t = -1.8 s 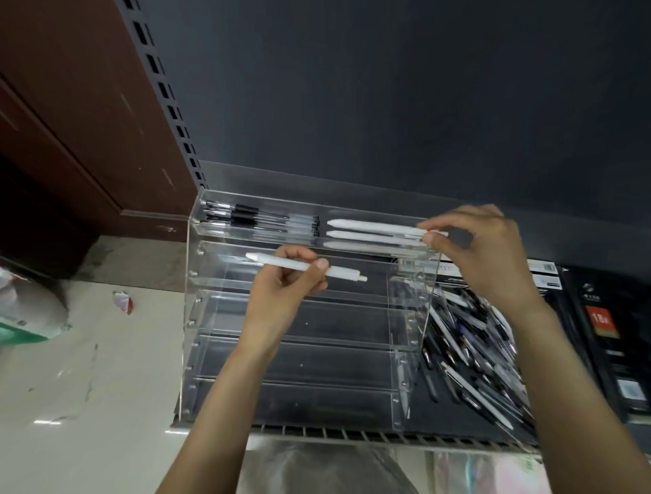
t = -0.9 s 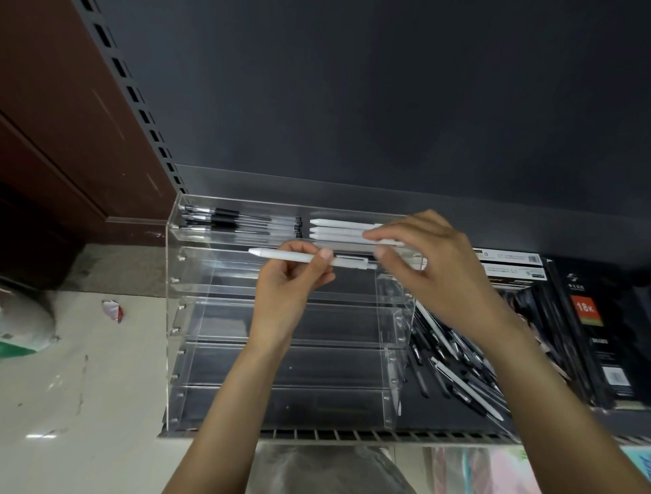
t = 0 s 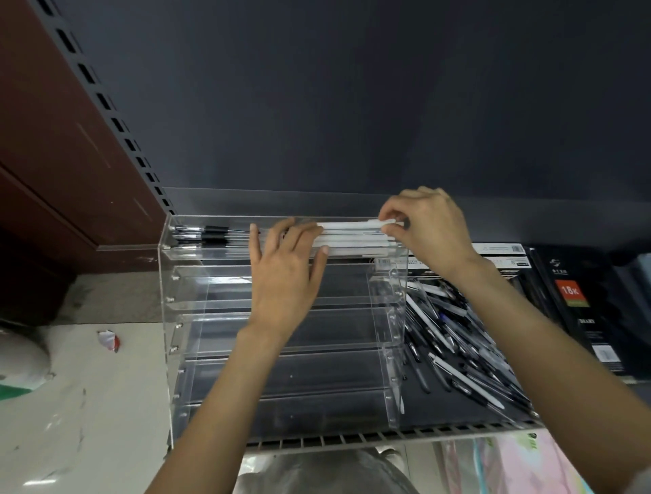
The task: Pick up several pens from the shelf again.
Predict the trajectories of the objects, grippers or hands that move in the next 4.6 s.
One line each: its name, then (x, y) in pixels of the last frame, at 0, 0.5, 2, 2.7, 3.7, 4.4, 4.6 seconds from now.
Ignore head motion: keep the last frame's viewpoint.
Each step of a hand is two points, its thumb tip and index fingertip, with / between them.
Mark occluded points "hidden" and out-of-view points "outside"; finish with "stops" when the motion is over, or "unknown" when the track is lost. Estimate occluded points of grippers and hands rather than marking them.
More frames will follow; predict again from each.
bunch of black gel pens: hidden hidden hidden (447, 261) (569, 294) (574, 348) (564, 357)
left hand: (323, 245)/(319, 232) (327, 244)/(321, 228) (425, 328)/(393, 312) (458, 269)/(462, 278) (587, 302)/(598, 289) (589, 351)/(594, 339) (577, 361)/(586, 349)
right hand: (383, 228)/(384, 219) (391, 228)/(391, 225) (473, 346)/(459, 323) (495, 315)/(480, 297) (572, 325)/(559, 327) (582, 283)/(582, 284) outside

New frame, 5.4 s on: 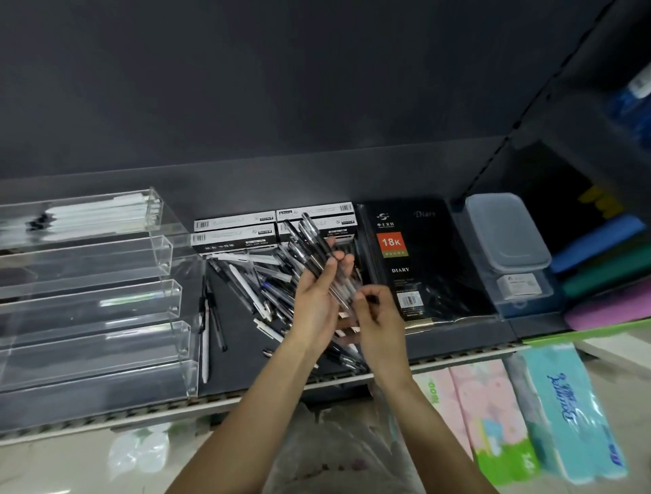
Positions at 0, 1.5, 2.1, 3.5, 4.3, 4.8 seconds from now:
bunch of black gel pens: (323, 263) outside outside outside outside outside
left hand: (334, 261)/(341, 244) outside outside outside outside outside
right hand: (357, 292)/(354, 293) outside (9, 275)/(8, 282) outside (24, 270)/(7, 268) (39, 269)/(16, 269)

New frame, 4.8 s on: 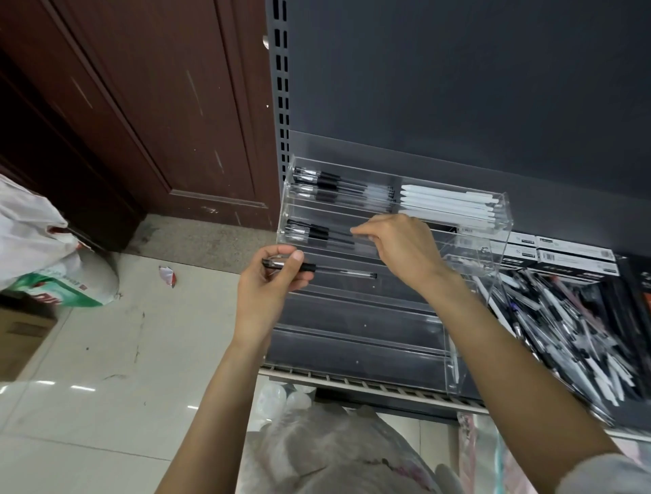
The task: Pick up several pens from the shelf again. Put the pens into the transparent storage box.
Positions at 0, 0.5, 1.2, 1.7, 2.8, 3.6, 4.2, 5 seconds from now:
bunch of black gel pens: (319, 269) (354, 233) (331, 233) stops
bunch of black gel pens: hidden hidden hidden hidden (561, 382) (650, 350) (608, 329) (584, 338)
left hand: (298, 253)/(295, 250) (329, 224)/(319, 206) (329, 247)/(313, 235) (428, 256)/(435, 239) (534, 394)/(544, 384) (545, 336)/(549, 331) (602, 338)/(612, 325) (585, 314)/(601, 310)
right hand: (374, 234)/(353, 227) (417, 244)/(413, 231) (373, 233)/(367, 225) (491, 306)/(472, 288) (578, 394)/(579, 381) (645, 352)/(633, 355) (609, 340)/(596, 339) (608, 359)/(594, 356)

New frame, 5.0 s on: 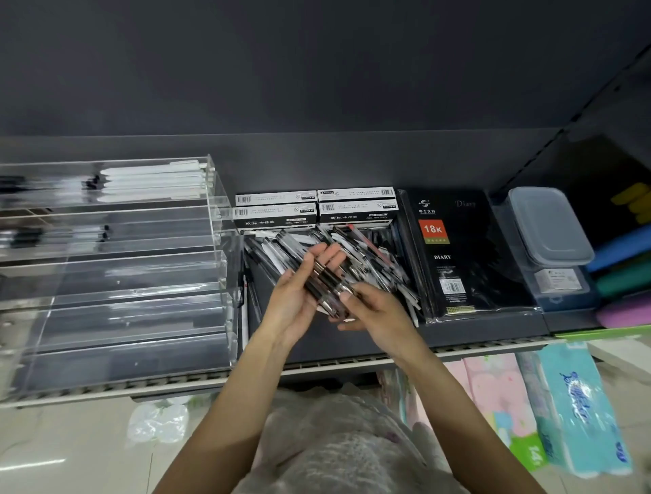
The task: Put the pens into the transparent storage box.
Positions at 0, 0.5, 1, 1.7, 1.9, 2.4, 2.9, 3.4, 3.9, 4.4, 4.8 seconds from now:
bunch of black gel pens: (317, 279) (283, 278) (339, 287) (314, 267) (313, 274) (324, 286) (348, 294) (304, 300) (139, 342) outside outside
left hand: (314, 255)/(330, 248) (288, 260)/(298, 250) (353, 279)/(371, 271) (311, 246)/(321, 233) (305, 247)/(316, 235) (326, 267)/(342, 257) (351, 277)/(365, 266) (316, 290)/(328, 273) (146, 327)/(158, 302) outside outside
right hand: (340, 294)/(331, 295) (387, 269)/(380, 252) (337, 248)/(328, 235) (340, 294)/(349, 282) (353, 307)/(361, 286) (392, 244)/(389, 252) (334, 241)/(339, 223) (345, 299)/(339, 289) (191, 330)/(190, 332) (54, 272)/(54, 268) (51, 213)/(57, 210)

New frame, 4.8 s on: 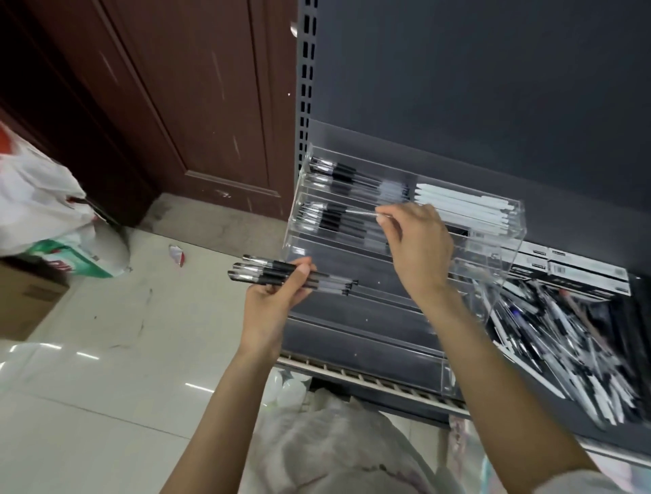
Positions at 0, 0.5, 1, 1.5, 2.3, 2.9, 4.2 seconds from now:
bunch of black gel pens: (293, 276) (310, 258) (308, 258) (310, 266) (314, 269) (335, 254) (350, 216)
left hand: (303, 267)/(308, 259) (321, 246)/(326, 239) (323, 247)/(326, 236) (326, 254)/(329, 245) (328, 253)/(327, 246) (352, 240)/(351, 236) (347, 247)/(352, 221)
right hand: (382, 213)/(380, 210) (367, 229)/(365, 222) (392, 229)/(389, 224) (378, 218)/(386, 227) (383, 230)/(381, 229) (385, 266)/(379, 256) (402, 236)/(403, 238)

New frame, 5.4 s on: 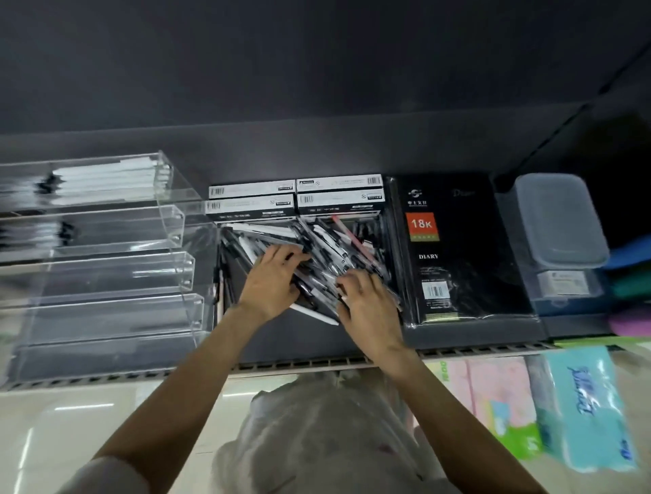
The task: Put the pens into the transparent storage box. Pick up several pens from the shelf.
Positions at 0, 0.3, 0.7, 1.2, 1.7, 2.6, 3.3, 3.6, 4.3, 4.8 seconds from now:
bunch of black gel pens: (319, 277) (319, 277) (314, 253) (334, 231) (338, 240) (305, 287) (302, 315) (309, 315) (328, 271) (311, 297)
left hand: (290, 287)/(305, 254) (290, 279)/(306, 255) (304, 272)/(315, 243) (336, 241)/(340, 232) (343, 243)/(356, 251) (317, 270)/(336, 256) (318, 296)/(337, 290) (324, 304)/(340, 300) (331, 258)/(336, 260) (336, 294)/(325, 305)
right hand: (341, 306)/(342, 284) (321, 281)/(340, 261) (328, 267)/(335, 256) (346, 241)/(346, 240) (357, 219)/(357, 199) (380, 246)/(370, 240) (307, 244)/(295, 214) (310, 259)/(306, 250) (372, 278)/(373, 277) (356, 300)/(357, 297)

